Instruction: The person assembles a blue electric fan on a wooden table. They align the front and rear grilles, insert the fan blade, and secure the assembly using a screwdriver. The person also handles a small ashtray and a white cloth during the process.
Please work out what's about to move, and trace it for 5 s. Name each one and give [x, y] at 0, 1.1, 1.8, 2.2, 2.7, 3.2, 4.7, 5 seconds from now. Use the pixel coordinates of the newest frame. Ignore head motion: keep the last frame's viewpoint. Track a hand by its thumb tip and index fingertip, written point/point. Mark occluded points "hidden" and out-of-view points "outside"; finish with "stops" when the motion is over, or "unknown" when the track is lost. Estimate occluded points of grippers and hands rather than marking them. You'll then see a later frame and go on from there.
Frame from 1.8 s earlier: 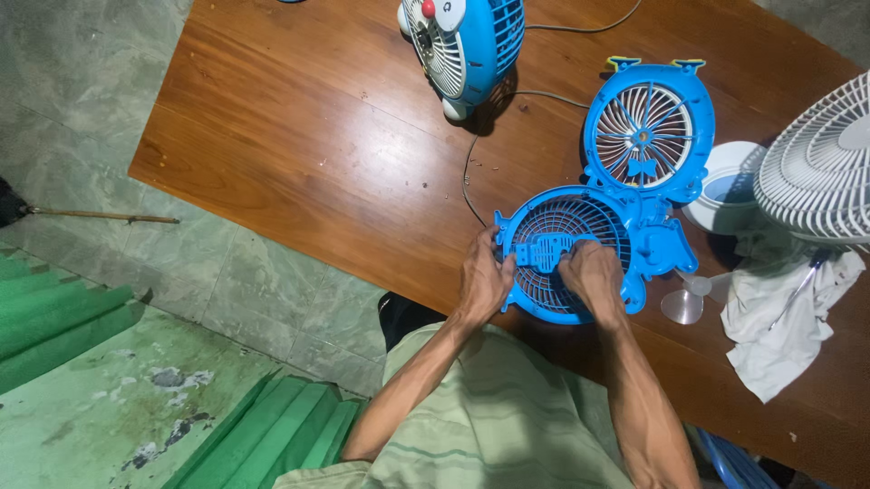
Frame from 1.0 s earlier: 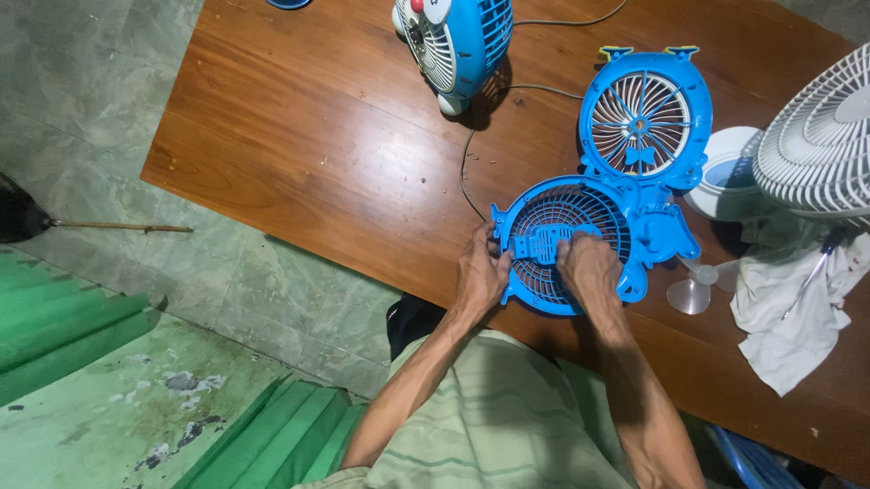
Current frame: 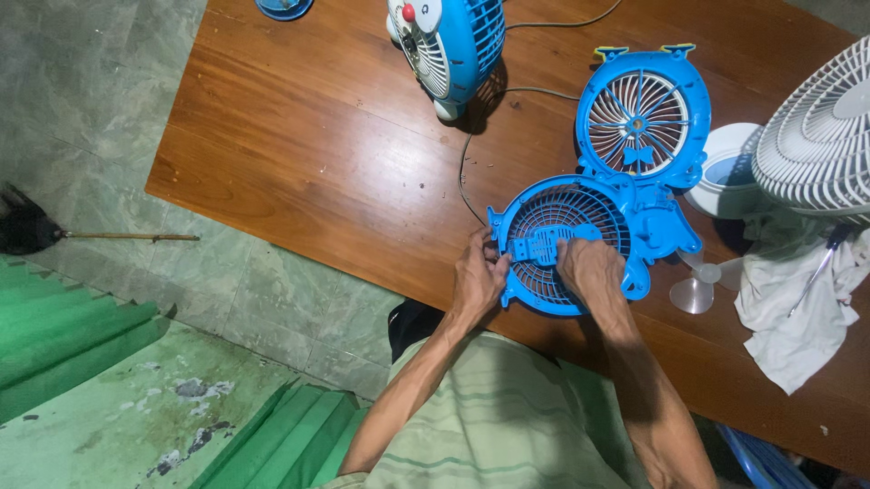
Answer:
left hand: [506, 255]/[487, 227] [505, 256]/[489, 227] [502, 254]/[484, 227] [503, 254]/[486, 227] [551, 253]/[546, 242] [573, 241]/[567, 236] [462, 209]/[458, 209] [464, 219]/[455, 224]
right hand: [560, 244]/[575, 266] [557, 236]/[568, 248] [556, 234]/[564, 253] [570, 232]/[568, 271] [637, 256]/[625, 276] [632, 266]/[626, 287] [641, 254]/[659, 244] [628, 264]/[663, 249]

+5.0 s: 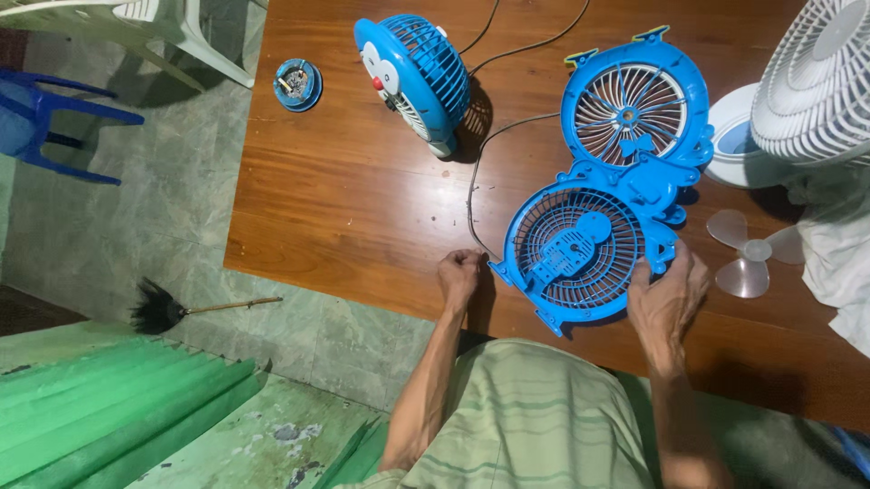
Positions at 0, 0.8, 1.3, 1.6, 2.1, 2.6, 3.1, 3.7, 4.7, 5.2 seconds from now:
left hand: [475, 250]/[471, 256] [496, 258]/[496, 244] [498, 282]/[502, 275] [493, 275]/[483, 261] [521, 253]/[517, 245] [555, 266]/[554, 256] [570, 285]/[551, 243] [562, 285]/[552, 255] stops
right hand: [642, 267]/[678, 244] [637, 291]/[670, 261] [647, 271]/[676, 237] [652, 271]/[675, 255] [655, 276]/[665, 264] [648, 273]/[652, 262] [587, 274]/[591, 260] [570, 254]/[579, 255] stops

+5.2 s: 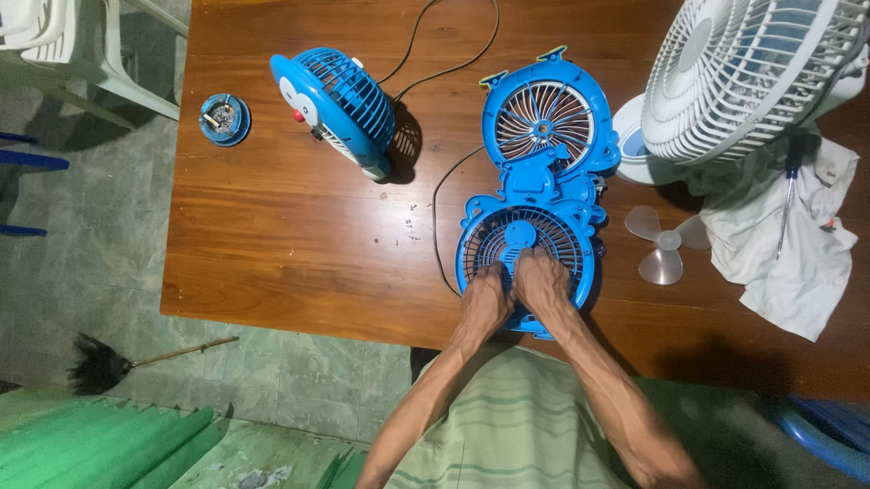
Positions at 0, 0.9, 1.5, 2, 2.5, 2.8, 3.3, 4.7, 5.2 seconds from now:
left hand: [510, 290]/[500, 264] [511, 290]/[499, 262] [502, 279]/[495, 263] [502, 279]/[492, 282] [511, 276]/[500, 277] [508, 273]/[504, 268] [505, 275]/[502, 270] [507, 277]/[503, 264] [509, 285]/[499, 255]
right hand: [518, 260]/[527, 263] [518, 255]/[529, 267] [539, 263]/[544, 272] [537, 267]/[541, 275] [537, 270]/[541, 275] [536, 268]/[539, 268] [530, 269]/[532, 266] [529, 290]/[532, 286] [549, 287]/[549, 284]

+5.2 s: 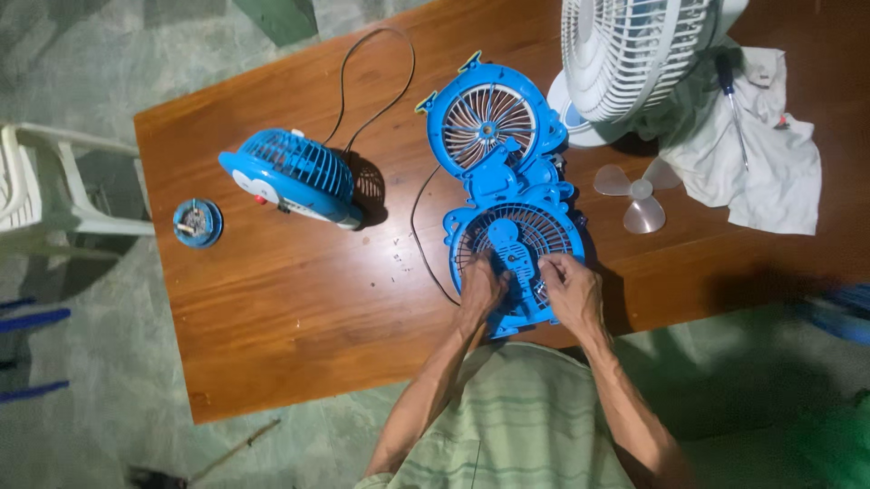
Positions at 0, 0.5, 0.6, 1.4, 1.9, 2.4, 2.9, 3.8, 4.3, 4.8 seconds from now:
purple-handled screwdriver: hidden hidden hidden hidden [636, 192] [566, 210] [512, 225] [504, 228] stops
left hand: [507, 275]/[489, 250] [556, 257]/[540, 235] [571, 254]/[559, 235] [526, 261]/[493, 246] [525, 267]/[504, 251] [485, 262]/[447, 246] [462, 267]/[459, 252] stops
right hand: [542, 263]/[543, 261] [597, 228]/[595, 225] [605, 225]/[603, 223] [564, 222]/[580, 233] [646, 175]/[658, 183] [583, 195]/[597, 178] [521, 214]/[533, 198] [512, 223]/[517, 204] [498, 215]/[513, 201] [506, 215]/[518, 205]

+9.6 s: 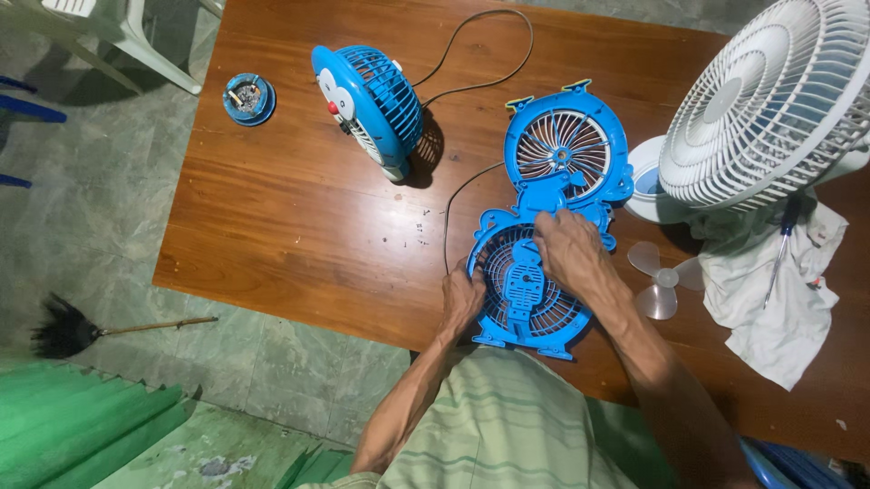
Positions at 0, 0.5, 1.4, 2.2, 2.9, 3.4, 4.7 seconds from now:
purple-handled screwdriver: [534, 243] [536, 244] [534, 242] [540, 241] [565, 249] [603, 273] [596, 309]
left hand: [475, 266]/[475, 255] [476, 269]/[476, 256] [476, 268]/[477, 257] [478, 267]/[475, 258] [475, 261]/[475, 262] [463, 260]/[465, 261] [442, 291]/[443, 302]
right hand: [535, 237]/[546, 229] [539, 241]/[545, 232] [540, 242]/[541, 231] [541, 239]/[549, 227] [579, 243]/[589, 239] [629, 271]/[632, 271] [634, 305]/[628, 313]

